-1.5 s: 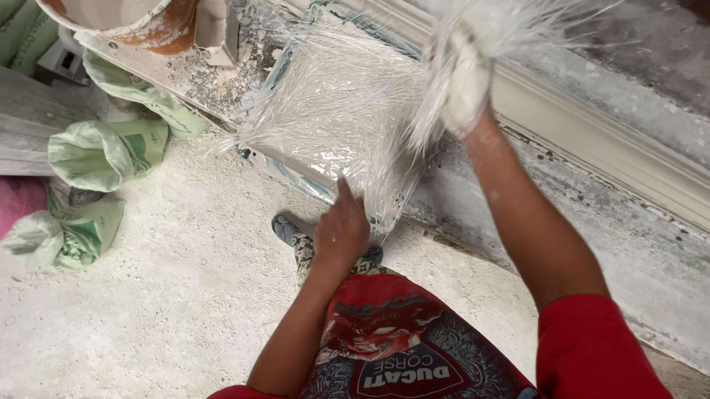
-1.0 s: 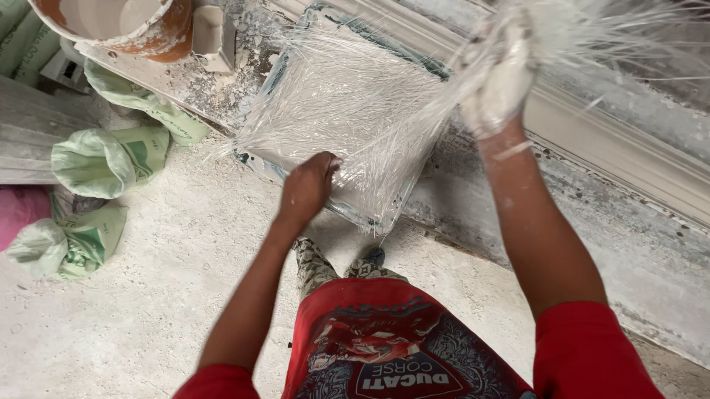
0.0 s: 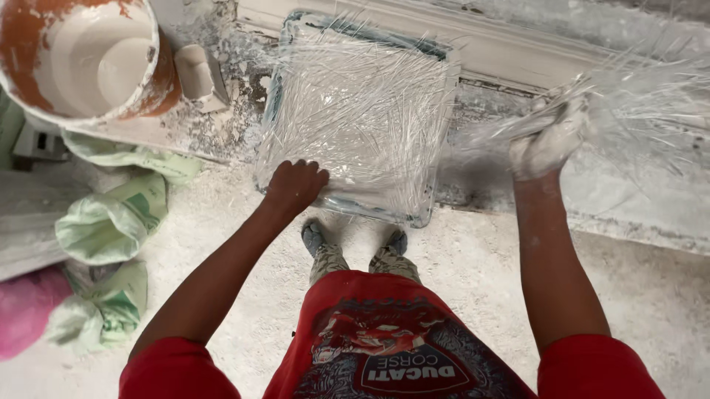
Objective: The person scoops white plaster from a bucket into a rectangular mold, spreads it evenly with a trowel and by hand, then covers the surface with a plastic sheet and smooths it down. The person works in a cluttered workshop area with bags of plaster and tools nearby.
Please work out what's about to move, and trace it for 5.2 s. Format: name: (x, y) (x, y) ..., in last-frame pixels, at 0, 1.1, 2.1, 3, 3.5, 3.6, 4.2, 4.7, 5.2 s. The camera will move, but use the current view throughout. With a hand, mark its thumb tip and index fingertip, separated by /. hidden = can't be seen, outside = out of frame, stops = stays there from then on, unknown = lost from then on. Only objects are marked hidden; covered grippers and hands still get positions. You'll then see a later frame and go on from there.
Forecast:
bundle of white fiberglass strands: (593, 105) (636, 203) (522, 84) (539, 111) (533, 122) (533, 124) (516, 131) (468, 74) (518, 12)
left hand: (318, 184)/(320, 178) (336, 164)/(331, 160) (331, 132)/(335, 137) (291, 83)/(285, 77) (322, 132)/(322, 126) (320, 142)/(323, 135) (343, 189)/(353, 166) (346, 125)/(355, 133) (336, 122)/(333, 120)
right hand: (585, 99)/(572, 91) (646, 188)/(632, 174) (538, 71)/(526, 51) (528, 94)/(515, 86) (511, 103)/(501, 98) (513, 113)/(505, 107) (488, 117)/(475, 117) (500, 61)/(488, 37) outside

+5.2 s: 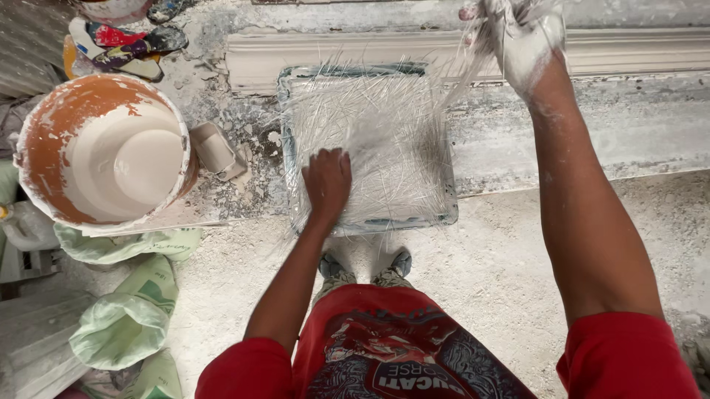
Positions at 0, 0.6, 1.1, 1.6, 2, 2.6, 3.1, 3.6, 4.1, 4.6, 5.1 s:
bundle of white fiberglass strands: (494, 28) (434, 38) (444, 19) hidden hidden hidden hidden hidden hidden hidden hidden
left hand: (345, 155)/(339, 154) (329, 121)/(299, 98) (348, 123)/(347, 132) (352, 147)/(342, 123) (359, 153)/(364, 139) (375, 167)/(369, 133) (341, 140)/(333, 114) (372, 168)/(363, 109) (342, 150)/(342, 150) (358, 146)/(349, 118) (347, 102)/(372, 106)
right hand: outside (449, 27)/(418, 28) (409, 28)/(414, 28) (407, 159)/(409, 130) (410, 145)/(392, 104) (382, 163)/(372, 103) (399, 146)/(387, 112) (386, 147)/(372, 137) (407, 141)/(404, 126) (405, 147)/(376, 111) (381, 202)/(360, 195)

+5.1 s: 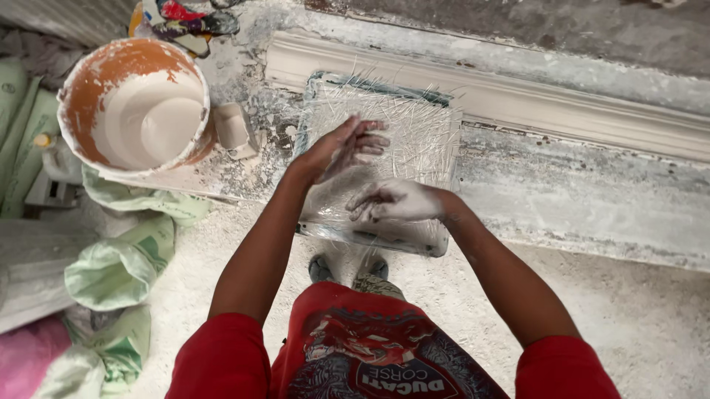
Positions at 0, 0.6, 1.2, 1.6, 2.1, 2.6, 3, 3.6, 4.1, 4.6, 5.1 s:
plaster-coated plastic scoop: (234, 130) (234, 130) (234, 130) (233, 129) (255, 134) (144, 113) (178, 125) (192, 134) (168, 108) (199, 111) (305, 196)
left hand: (361, 114)/(387, 124) (385, 182)/(391, 183) (256, 148)/(253, 151) (230, 144)/(232, 145) (244, 146)/(249, 133) (161, 103)/(146, 95) (176, 138)/(175, 114) (190, 160)/(191, 126) (163, 129)/(165, 118) (182, 134)/(191, 114) (282, 202)/(287, 187)
right hand: (371, 216)/(354, 205) (458, 108)/(437, 100) (472, 120)/(443, 108) (428, 140)/(407, 131) (407, 166)/(389, 156) (377, 161)/(359, 149) (367, 160)/(349, 152) (375, 166)/(357, 156) (391, 166)/(374, 157) (427, 194)/(414, 183) (486, 226)/(468, 216)

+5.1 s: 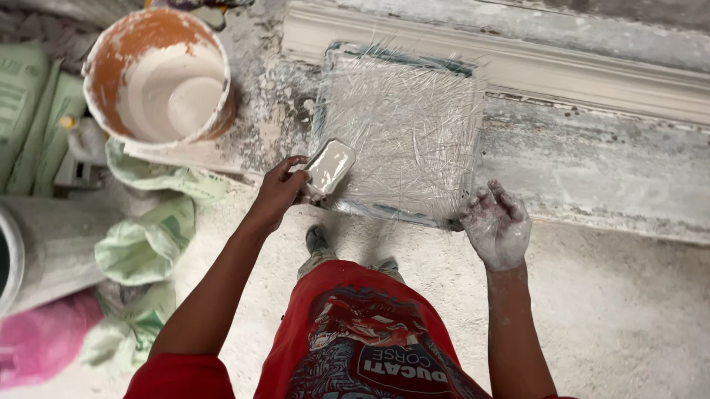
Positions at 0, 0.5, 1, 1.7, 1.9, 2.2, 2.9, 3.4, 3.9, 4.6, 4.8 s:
plaster-coated plastic scoop: (328, 167) (315, 180) (319, 137) (350, 60) (382, 64) (428, 72) (438, 162) (377, 121) (423, 100) (366, 146) (361, 143)
left hand: (305, 175)/(308, 161) (296, 189)/(289, 177) (303, 145)/(292, 133) (341, 69)/(333, 49) (368, 69)/(364, 47) (415, 77)/(416, 53) (424, 190)/(429, 167) (367, 146)/(362, 125) (415, 116)/(408, 98) (374, 153)/(363, 142) (354, 152)/(343, 130)
right hand: (514, 198)/(496, 187) (509, 191)/(491, 183) (517, 199)/(500, 188) (528, 214)/(518, 201) (534, 224)/(523, 209) (544, 244)/(532, 228) (529, 231)/(519, 219) (522, 209)/(510, 200) (552, 223)/(542, 212) (509, 194)/(501, 189) (486, 190)/(476, 185)

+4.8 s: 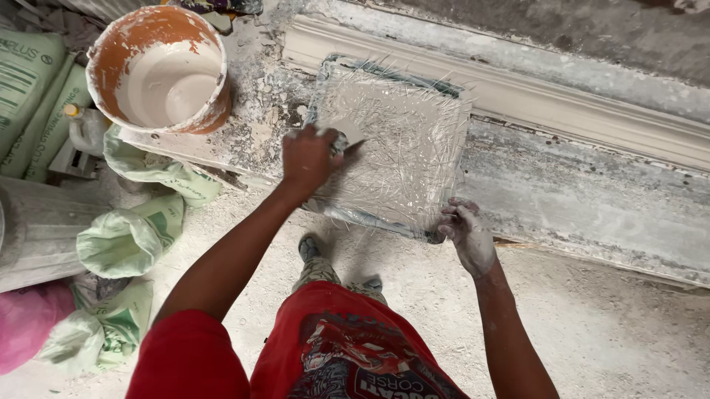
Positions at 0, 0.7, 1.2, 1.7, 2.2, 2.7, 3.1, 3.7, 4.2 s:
plaster-coated plastic scoop: (346, 150) (402, 33) (413, 64) (322, 90) (265, 100) (255, 100) stops
left hand: (339, 159)/(331, 137) (391, 116)/(393, 86) (389, 117)/(402, 113) (313, 109)/(300, 94) (267, 121)/(259, 126) (286, 147)/(284, 134) stops
right hand: (464, 208)/(455, 202) (456, 188)/(452, 180) (464, 209)/(462, 201) (434, 199)/(434, 191) (327, 192)/(332, 163) (334, 170)/(344, 142) (342, 147)/(356, 121) (338, 124)/(351, 103) (338, 117)/(349, 99)

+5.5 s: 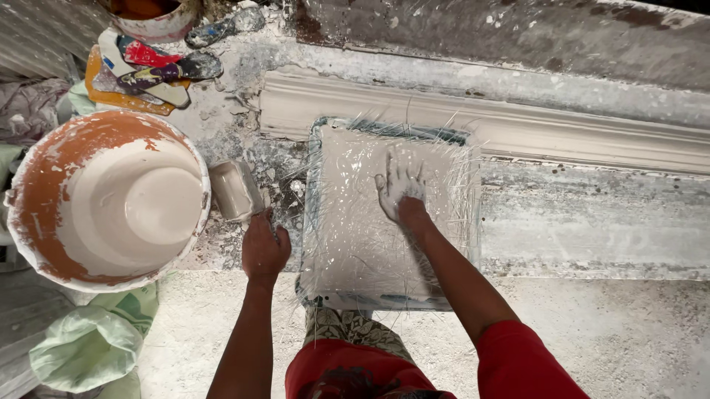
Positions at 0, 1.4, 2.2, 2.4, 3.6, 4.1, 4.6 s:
right hand: (372, 179)/(387, 152) (416, 173)/(446, 157) (413, 228)/(428, 214) (412, 234)/(426, 215) (422, 225)/(436, 205) (415, 243)/(426, 213) (410, 260)/(409, 227)

